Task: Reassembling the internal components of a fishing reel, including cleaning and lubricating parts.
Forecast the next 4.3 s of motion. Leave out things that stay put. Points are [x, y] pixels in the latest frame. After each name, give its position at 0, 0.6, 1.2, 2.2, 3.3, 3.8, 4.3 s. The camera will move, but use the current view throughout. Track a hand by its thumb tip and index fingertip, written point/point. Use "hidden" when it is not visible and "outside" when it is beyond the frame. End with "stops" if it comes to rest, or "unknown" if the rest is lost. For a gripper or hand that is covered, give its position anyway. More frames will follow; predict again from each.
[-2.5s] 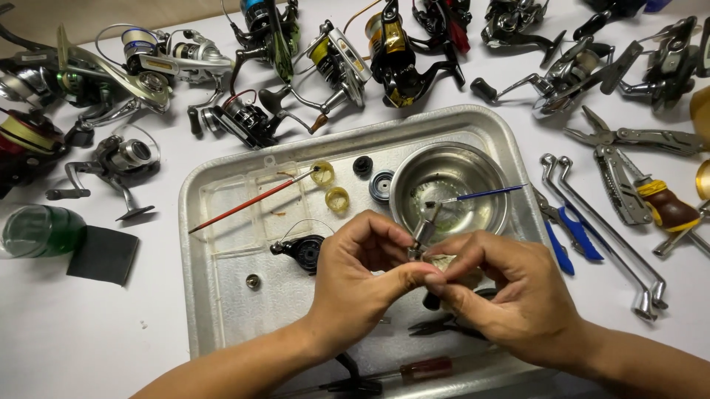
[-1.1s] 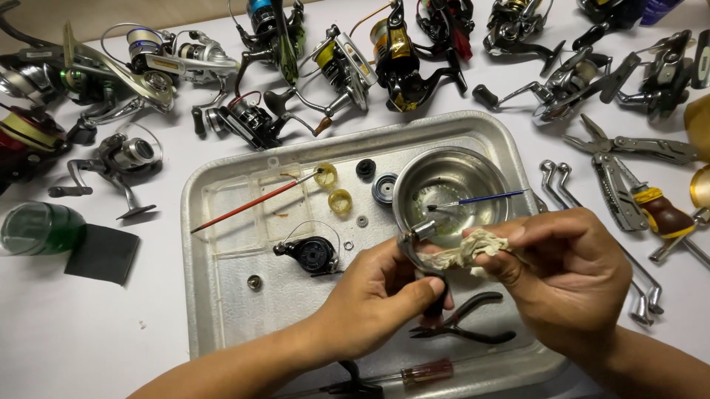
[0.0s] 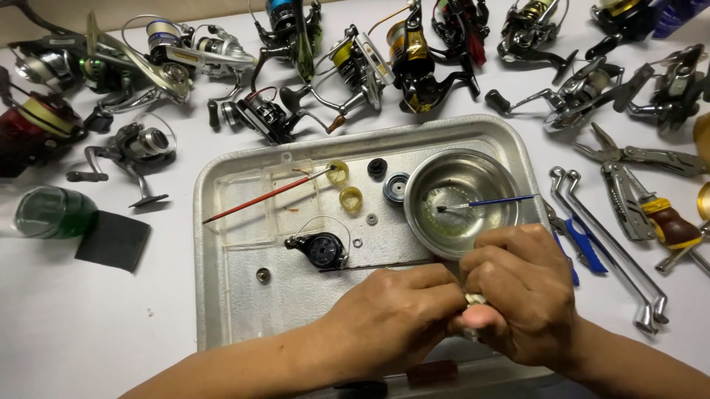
metal reel crank handle with black knob: hidden [435, 307] [435, 300] [468, 305] [451, 253] hidden hidden
crumpled white tissue: [475, 300] [469, 316] [459, 310] [500, 298] [509, 241] [470, 277] [465, 273]
left hand: [472, 317]/[442, 319] [468, 329]/[451, 309] [433, 289]/[436, 288] [460, 305]/[456, 273] [448, 269]/[440, 262] [450, 278]/[442, 293] [456, 280]/[440, 289]
right hand: [474, 324]/[479, 296] [489, 291]/[476, 296] [457, 306]/[469, 291] [520, 282]/[502, 273] [512, 269]/[524, 229] [465, 291]/[465, 268] [465, 292]/[475, 276]

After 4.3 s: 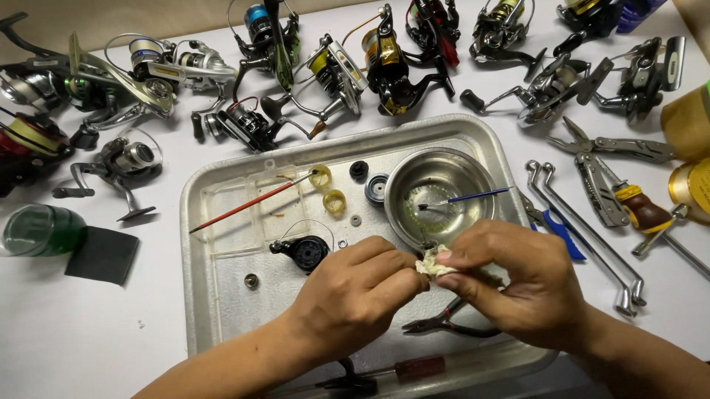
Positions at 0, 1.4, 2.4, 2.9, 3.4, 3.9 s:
metal reel crank handle with black knob: hidden [330, 207] [350, 216] [361, 227] [377, 252] [397, 271]
crumpled white tissue: [438, 265] hidden [455, 332] [452, 330] [475, 312] [483, 325]
left hand: [427, 272]/[414, 281] [333, 221]/[320, 202] [336, 206]/[356, 186] [346, 203]/[363, 196] [371, 221]/[391, 216] [390, 248]/[406, 241]
right hand: [439, 283]/[447, 267] [439, 303]/[404, 287] [433, 291]/[432, 273] [433, 295]/[439, 289] [476, 352]/[458, 320] [515, 335]/[502, 325]

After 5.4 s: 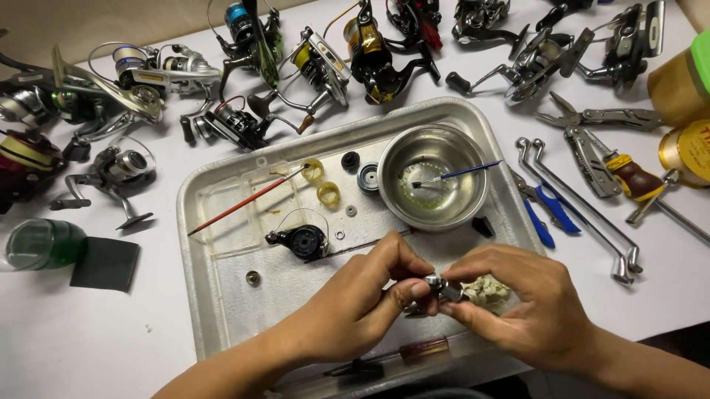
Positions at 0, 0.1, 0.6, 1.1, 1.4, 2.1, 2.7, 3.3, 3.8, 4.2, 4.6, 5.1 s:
metal reel crank handle with black knob: [434, 288] [436, 286] [430, 276] [426, 283] [427, 291] [411, 247] [419, 250] [366, 277] [355, 292] [360, 311] stops
left hand: [424, 284]/[425, 280] [422, 284]/[421, 280] [422, 276]/[420, 275] [420, 285]/[429, 269] [424, 290]/[426, 277] [408, 256]/[397, 223] [417, 264]/[408, 244] [351, 274]/[342, 263] [350, 312]/[334, 300] [356, 348]/[345, 321] [358, 330]/[355, 311] [352, 329]/[348, 311]
right hand: [446, 306]/[448, 277] [443, 301]/[446, 270] [439, 286]/[444, 255] [428, 302]/[434, 266] [430, 303]/[427, 274] [425, 278]/[422, 249] [431, 266]/[439, 255] [389, 288]/[401, 273] [363, 297]/[368, 278] [366, 308]/[371, 295] stops

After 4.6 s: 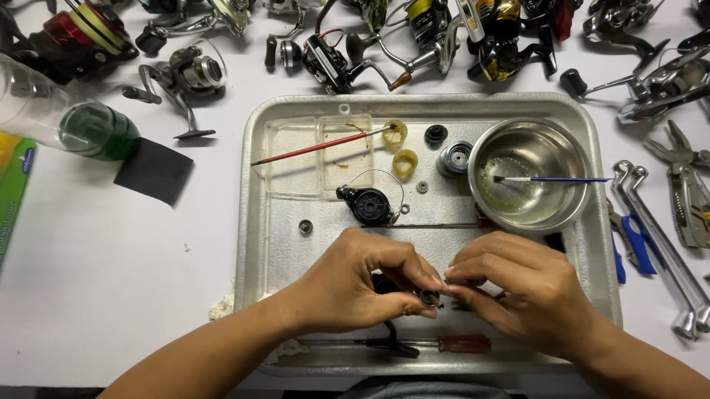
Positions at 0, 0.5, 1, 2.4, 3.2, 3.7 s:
metal reel crank handle with black knob: [437, 295] [438, 291] [442, 295] [446, 306] [441, 299] [442, 300]
left hand: [433, 313]/[437, 292] [431, 311]/[431, 291] [432, 316]/[436, 293] [430, 304]/[425, 289] [422, 293]/[413, 279] [423, 289]/[416, 274]
right hand: [442, 291]/[452, 279] [444, 291]/[452, 279] [444, 300]/[452, 291] [448, 319]/[456, 314] [451, 308]/[458, 307] [451, 307]/[460, 309]

